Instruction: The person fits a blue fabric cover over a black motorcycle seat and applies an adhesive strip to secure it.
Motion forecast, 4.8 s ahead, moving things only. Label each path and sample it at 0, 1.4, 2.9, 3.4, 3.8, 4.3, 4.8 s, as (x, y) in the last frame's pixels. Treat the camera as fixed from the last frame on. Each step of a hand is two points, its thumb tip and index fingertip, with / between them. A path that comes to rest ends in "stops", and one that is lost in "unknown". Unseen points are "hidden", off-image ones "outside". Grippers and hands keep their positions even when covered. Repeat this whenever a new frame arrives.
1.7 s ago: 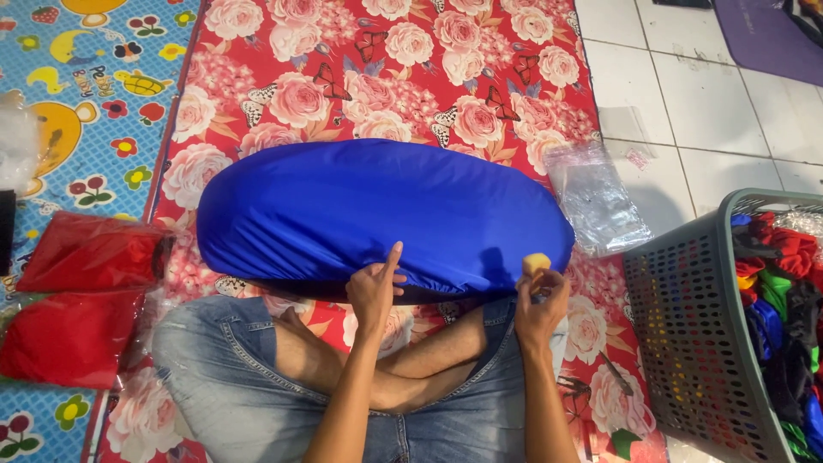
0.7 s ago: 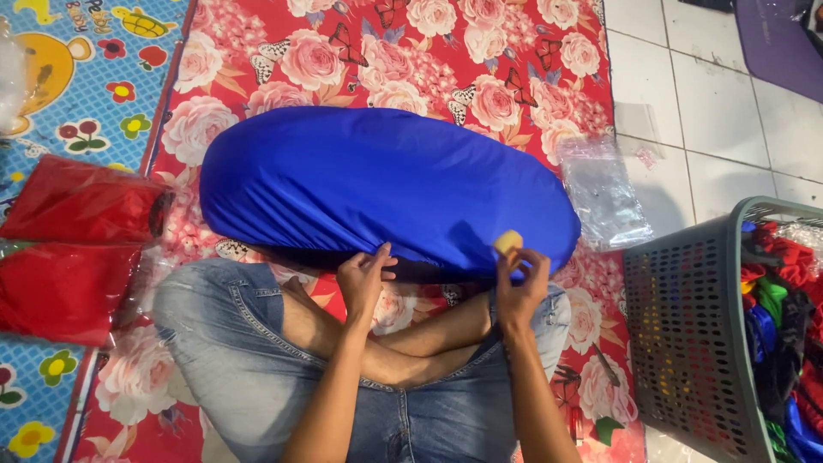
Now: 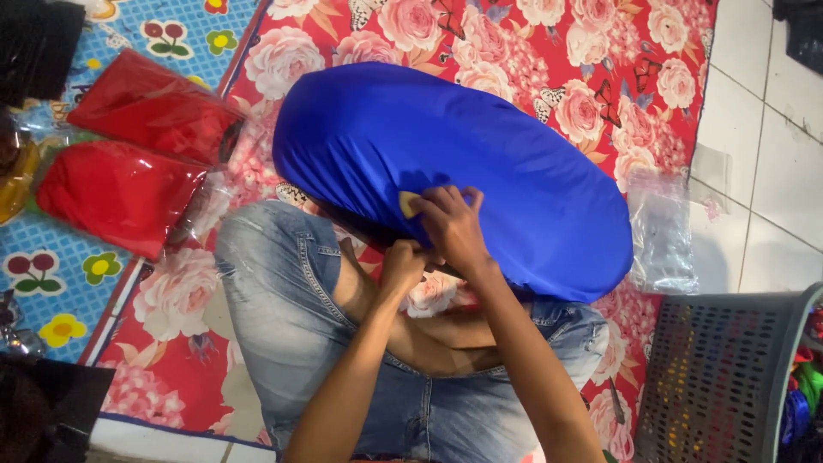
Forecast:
blue fabric seat cover: (453, 174) (440, 167) (455, 164) (454, 165) (456, 162) (439, 161) (438, 163)
small yellow sponge-like pad: (410, 203) (374, 226) (301, 102) (271, 126) (282, 83) (415, 54) (485, 81)
left hand: (432, 252)/(434, 257) (443, 265)/(436, 267) (449, 242)/(445, 261) (436, 259)/(433, 269) (449, 242)/(446, 258) (454, 238)/(441, 262) (446, 237)/(441, 250)
right hand: (425, 209)/(416, 205) (381, 229)/(380, 230) (319, 107)/(304, 108) (268, 132)/(279, 137) (291, 76)/(285, 83) (420, 57)/(434, 64) (496, 80)/(499, 83)

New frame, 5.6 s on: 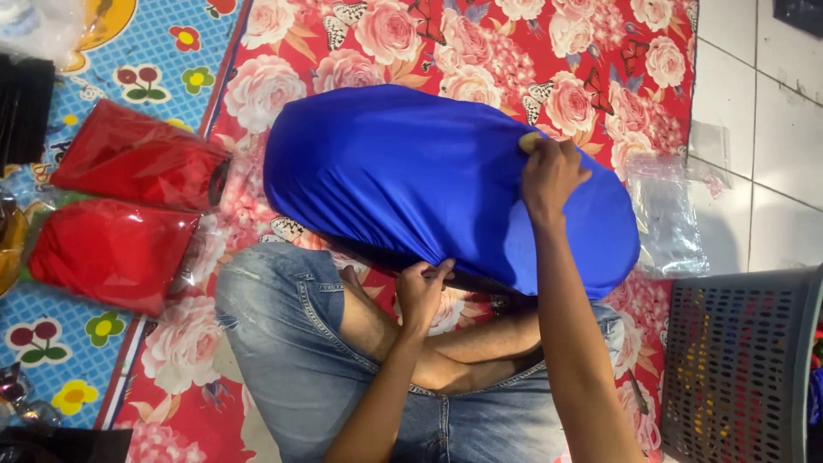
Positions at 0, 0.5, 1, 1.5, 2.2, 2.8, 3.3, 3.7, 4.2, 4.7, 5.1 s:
blue fabric seat cover: (450, 189) (464, 187) (490, 200) (547, 221) (507, 204) (508, 219) (462, 202) (446, 200) (437, 211) (453, 219) (449, 217)
small yellow sponge-like pad: (530, 141) (497, 226) (591, 276) (604, 289) (605, 297) (592, 290) (593, 286) (586, 279) (596, 269) (414, 82) (461, 89)
left hand: (453, 264)/(448, 272) (454, 265)/(449, 274) (453, 256)/(451, 279) (553, 178)/(565, 155) (517, 153)/(520, 139) (527, 176)/(536, 159) (514, 132)/(508, 134) (512, 123)/(509, 121) (501, 124)/(495, 125) (530, 132)/(513, 133) (516, 75)/(466, 91)
right hand: (536, 154)/(537, 150) (500, 243)/(501, 234) (582, 283)/(595, 283) (601, 292)/(607, 298) (605, 301)/(611, 307) (591, 292)/(599, 300) (592, 288)/(603, 300) (586, 282)/(597, 292) (597, 271)/(605, 280) (426, 90)/(420, 83) (470, 92)/(466, 90)

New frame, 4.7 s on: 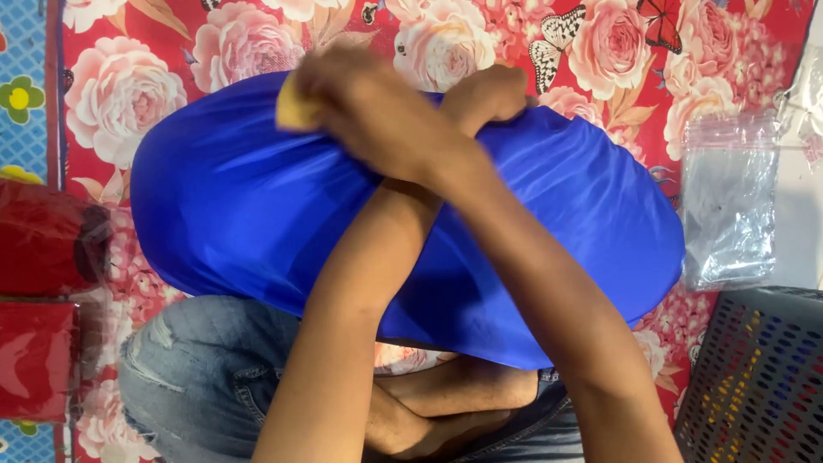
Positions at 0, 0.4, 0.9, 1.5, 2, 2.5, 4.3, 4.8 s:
blue fabric seat cover: (431, 225) (423, 230) (426, 223) (410, 219) (398, 214) (414, 214) (416, 161) (416, 161)
small yellow sponge-like pad: (296, 103) (418, 51) (538, 107) (580, 130) (634, 161) (689, 243) (695, 245) (645, 253)
left hand: (536, 104)/(512, 100) (515, 4)/(433, 42) (523, 91)/(523, 103) (530, 101)/(528, 76) (526, 99)/(516, 103) (531, 109)/(531, 103) unknown
right hand: (323, 111)/(308, 103) (432, 55)/(427, 50) (561, 115)/(556, 102) (597, 140)/(592, 131) (646, 173)/(646, 160) (696, 253)/(685, 241) (688, 243)/(693, 251) (644, 269)/(643, 265)

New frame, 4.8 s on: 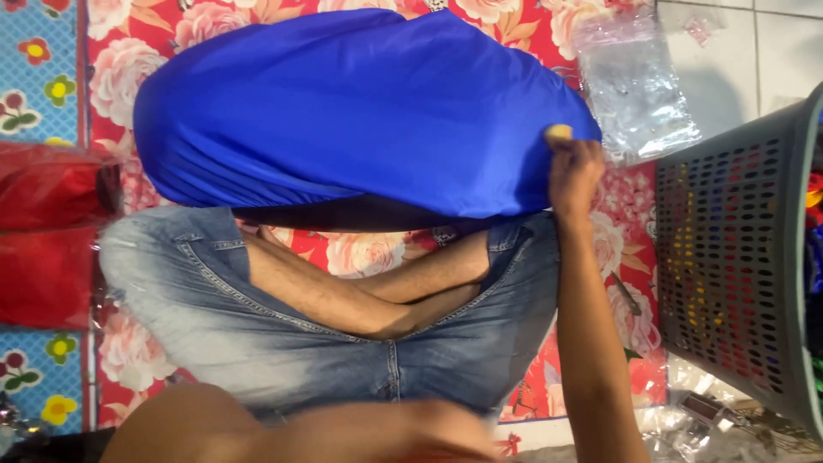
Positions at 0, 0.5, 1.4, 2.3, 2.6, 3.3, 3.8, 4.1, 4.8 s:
blue fabric seat cover: (366, 113) (366, 113) (366, 113) (366, 113) (366, 113) (366, 113) (366, 113) (366, 113) (395, 126)
small yellow sponge-like pad: (558, 135) (413, 137) (396, 101) (630, 167) (617, 227) hidden hidden hidden hidden
right hand: (563, 151)/(560, 146) (439, 147)/(433, 142) (416, 121)/(410, 115) (621, 185)/(631, 178) (603, 240)/(605, 229) (580, 198)/(576, 196) (593, 189)/(592, 192) (580, 192)/(573, 189) (577, 197)/(578, 196)

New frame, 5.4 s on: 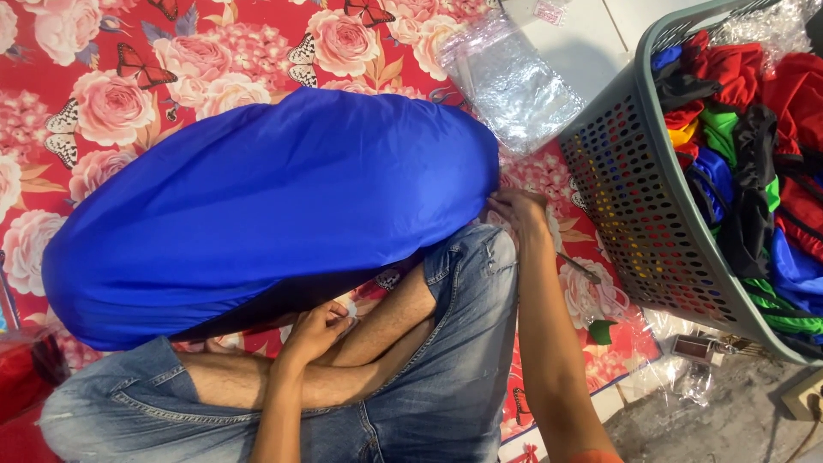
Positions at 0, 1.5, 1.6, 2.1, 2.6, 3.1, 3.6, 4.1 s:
blue fabric seat cover: (274, 206) (238, 199) (239, 190) (255, 138) (215, 92) (313, 85) (369, 115) (329, 178)
left hand: (350, 323)/(347, 317) (297, 329)/(299, 331) (209, 332)/(211, 340) (62, 325)/(33, 338) outside (28, 258)/outside (6, 269)/outside outside
right hand: (488, 194)/(497, 190) (349, 119)/(345, 104) (347, 102)/(352, 84) (167, 73)/(149, 10) (238, 31)/outside outside outside (591, 75)/(594, 10)

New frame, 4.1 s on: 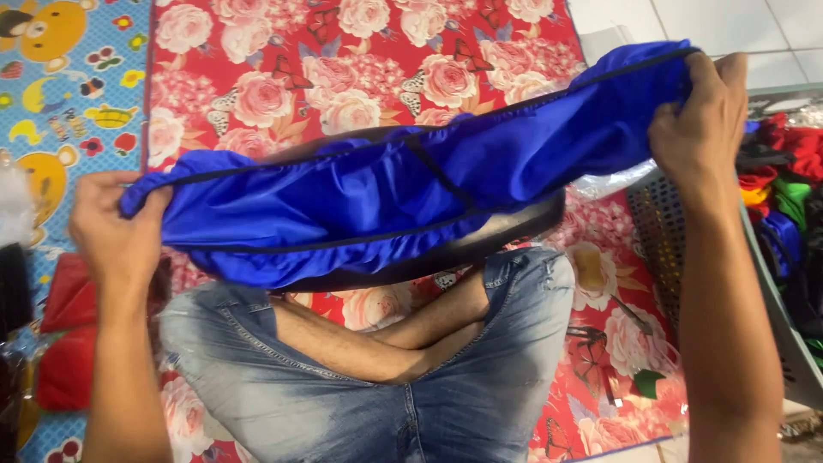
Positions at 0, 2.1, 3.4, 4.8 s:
blue fabric seat cover: (418, 180) (364, 236) (356, 167) (371, 179)
left hand: (165, 188)/(134, 177) (31, 245)/(48, 217) (156, 245)/(156, 237) (183, 261)/(170, 257)
right hand: (676, 112)/(686, 63) (689, 143)/(656, 138) (570, 181)/(567, 178) (402, 219)/(395, 209)

